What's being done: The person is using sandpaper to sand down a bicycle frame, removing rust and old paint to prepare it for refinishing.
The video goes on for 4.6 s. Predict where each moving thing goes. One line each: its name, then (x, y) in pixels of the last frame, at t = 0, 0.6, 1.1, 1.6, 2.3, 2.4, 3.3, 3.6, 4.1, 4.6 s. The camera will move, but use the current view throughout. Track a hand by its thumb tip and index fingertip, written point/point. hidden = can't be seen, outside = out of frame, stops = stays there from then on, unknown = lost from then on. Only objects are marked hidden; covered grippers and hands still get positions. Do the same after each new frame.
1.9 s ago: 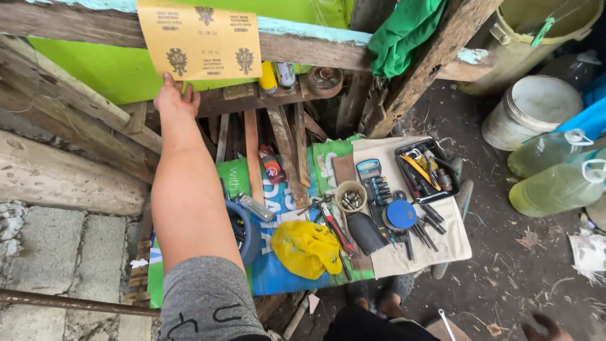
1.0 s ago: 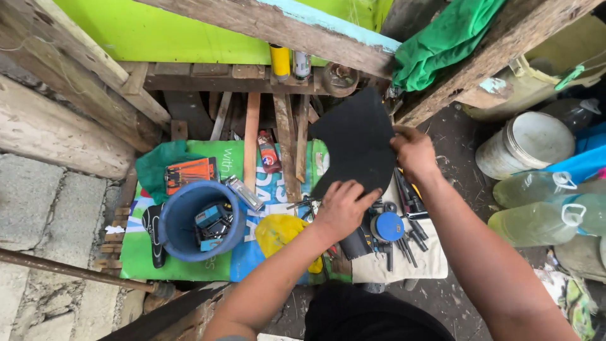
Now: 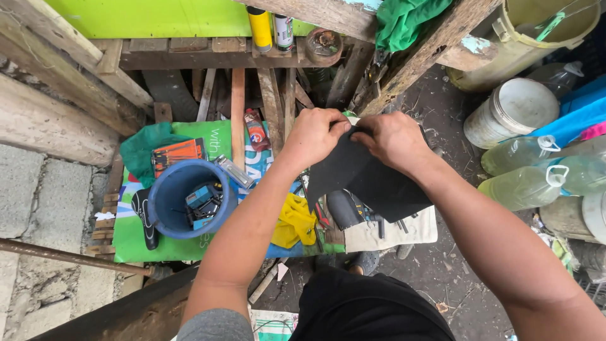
large sandpaper sheet: (367, 176) (346, 175) (335, 203) (337, 201) (343, 208) (339, 209) (343, 211) (348, 209) (343, 215) (345, 213)
left hand: (345, 123)/(349, 123) (335, 166)/(341, 134) (353, 174)/(336, 159) (325, 174)/(317, 162) (315, 166)/(316, 157) (320, 170)/(318, 160) (322, 166)/(319, 164) (346, 171)/(342, 165) (348, 173)/(340, 171) (355, 168)/(348, 169)
right hand: (360, 136)/(360, 130) (351, 134)/(349, 130) (376, 143)/(366, 125) (360, 151)/(367, 138) (374, 157)/(382, 154) (372, 172)/(380, 147) (342, 171)/(348, 169) (345, 172)/(347, 168) (352, 166)/(353, 166) (365, 165)/(367, 165)

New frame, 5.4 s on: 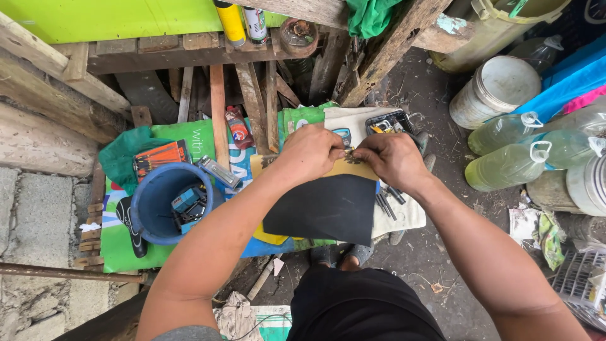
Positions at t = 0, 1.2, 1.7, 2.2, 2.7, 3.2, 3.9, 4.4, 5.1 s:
large sandpaper sheet: (324, 199) (350, 183) (340, 191) (342, 197) (345, 194) (349, 190) (346, 211) (331, 204) (321, 187)
left hand: (340, 151)/(340, 154) (327, 154)/(319, 152) (351, 158)/(344, 160) (343, 157)/(335, 160) (329, 158)/(323, 154) (323, 153)/(319, 154) (327, 141)/(329, 150) (318, 150)/(324, 134) (317, 145)/(317, 147)
right hand: (353, 149)/(357, 152) (385, 147)/(392, 154) (366, 164)/(369, 153) (352, 161)/(356, 158) (346, 159)/(350, 159) (343, 155)/(346, 158) (328, 179)/(329, 136) (353, 155)/(328, 130) (348, 152)/(334, 132)

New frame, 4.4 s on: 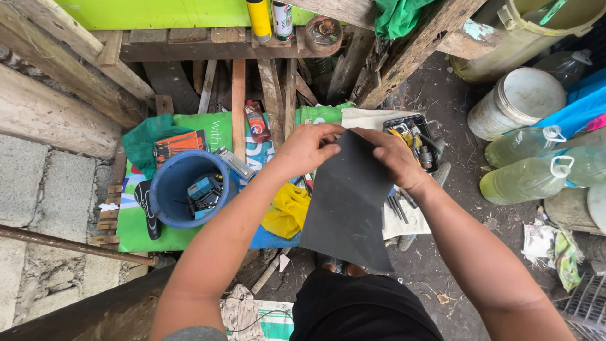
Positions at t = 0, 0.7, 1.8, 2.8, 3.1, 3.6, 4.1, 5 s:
large sandpaper sheet: (347, 199) (341, 183) (341, 180) (335, 189) (336, 192) (343, 182) (339, 194) (329, 152)
left hand: (337, 146)/(344, 130) (336, 142)/(335, 143) (349, 134)/(350, 138) (352, 147)/(349, 148) (353, 147)/(351, 148) (332, 148)/(325, 142) (326, 149)/(318, 147) (284, 137)/(280, 139)
right hand: (373, 151)/(348, 127) (367, 150)/(355, 129) (360, 134)/(362, 138) (376, 122)/(369, 126) (378, 124)/(370, 126) (381, 120)/(387, 140) (374, 128)/(377, 146) (400, 110)/(397, 125)

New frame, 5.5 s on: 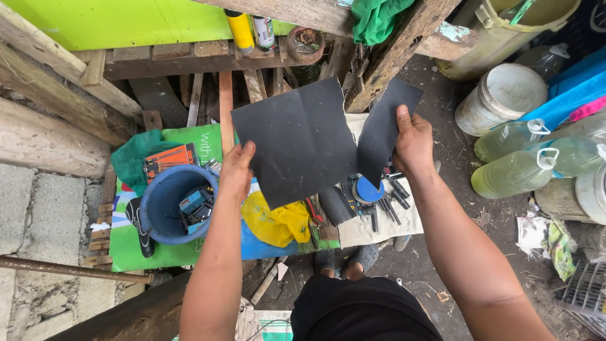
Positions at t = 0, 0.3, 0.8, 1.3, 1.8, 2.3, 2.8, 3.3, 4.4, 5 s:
large sandpaper sheet: (295, 142) (293, 158) (271, 168) (260, 169) (239, 187) (237, 183) (235, 178) stops
small sandpaper piece: (383, 130) (352, 133) (339, 140) (386, 127) (443, 216) (422, 334) outside outside (355, 245) (422, 299)
small sandpaper piece: hidden hidden hidden hidden hidden hidden hidden hidden (309, 186) (331, 221)
left hand: (255, 139)/(258, 142) (263, 146)/(261, 144) (241, 151)/(239, 152) (227, 170)/(219, 170) (276, 209)/(266, 211) (433, 280)/(438, 276) outside outside (319, 174)/(311, 175) (422, 279)/(420, 275)
right hand: (402, 104)/(392, 119) (390, 116)/(370, 123) (344, 143)/(345, 153) (387, 134)/(386, 145) (439, 219)/(444, 215) outside/(452, 327) outside outside (358, 225)/(359, 225) (463, 325)/(439, 294)

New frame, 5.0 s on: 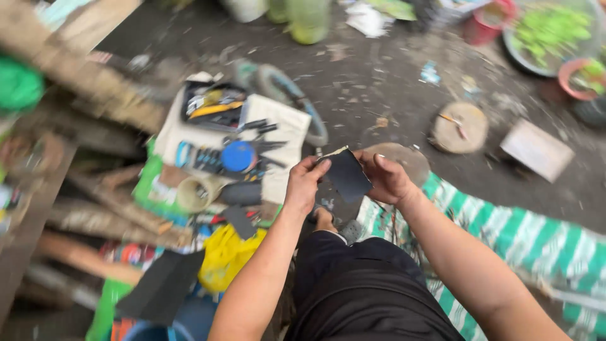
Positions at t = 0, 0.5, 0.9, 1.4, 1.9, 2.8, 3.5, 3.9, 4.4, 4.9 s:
small sandpaper piece: (346, 173) (473, 255) (507, 329) outside outside outside outside outside outside outside
rusty bicycle frame: (559, 294) (559, 294) (559, 294) (559, 294) (559, 294) (559, 294) (570, 309) (580, 312) (586, 309) (585, 312)
left hand: (332, 162)/(329, 161) (466, 234)/(460, 228) (498, 330)/(504, 321) outside outside outside/(595, 300) outside outside outside outside
right hand: (375, 156)/(347, 156) (490, 263)/(487, 251) (496, 334)/(500, 333) outside outside outside outside outside outside outside

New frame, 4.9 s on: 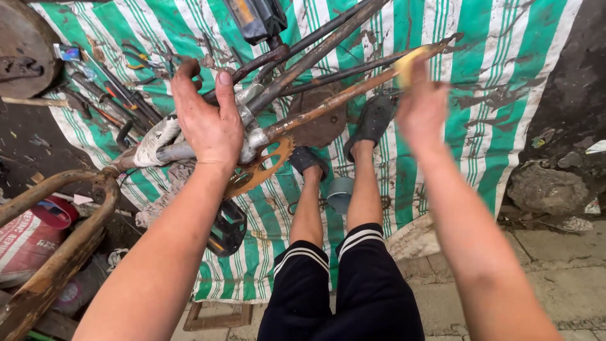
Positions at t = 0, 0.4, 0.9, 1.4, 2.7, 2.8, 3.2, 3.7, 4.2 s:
small sandpaper piece: (409, 64) (358, 90) (366, 87) (384, 82) (379, 92) (381, 98) (420, 63) (410, 76) (374, 98)
rusty bicycle frame: (249, 128) (249, 129) (249, 130) (253, 130) (253, 137) (254, 139) (258, 141) (262, 140) (263, 140)
left hand: (221, 75)/(195, 63) (224, 81)/(195, 67) (225, 80)/(195, 68) (226, 81)/(195, 68) (228, 84)/(196, 69) (228, 84)/(197, 69) (227, 85)/(199, 70) stops
right hand: (415, 89)/(421, 55) (371, 114)/(366, 80) (381, 113)/(374, 76) (395, 103)/(386, 70) (388, 122)/(381, 85) (389, 123)/(379, 86) (447, 87)/(418, 48) (426, 95)/(415, 68) (378, 104)/(378, 82)

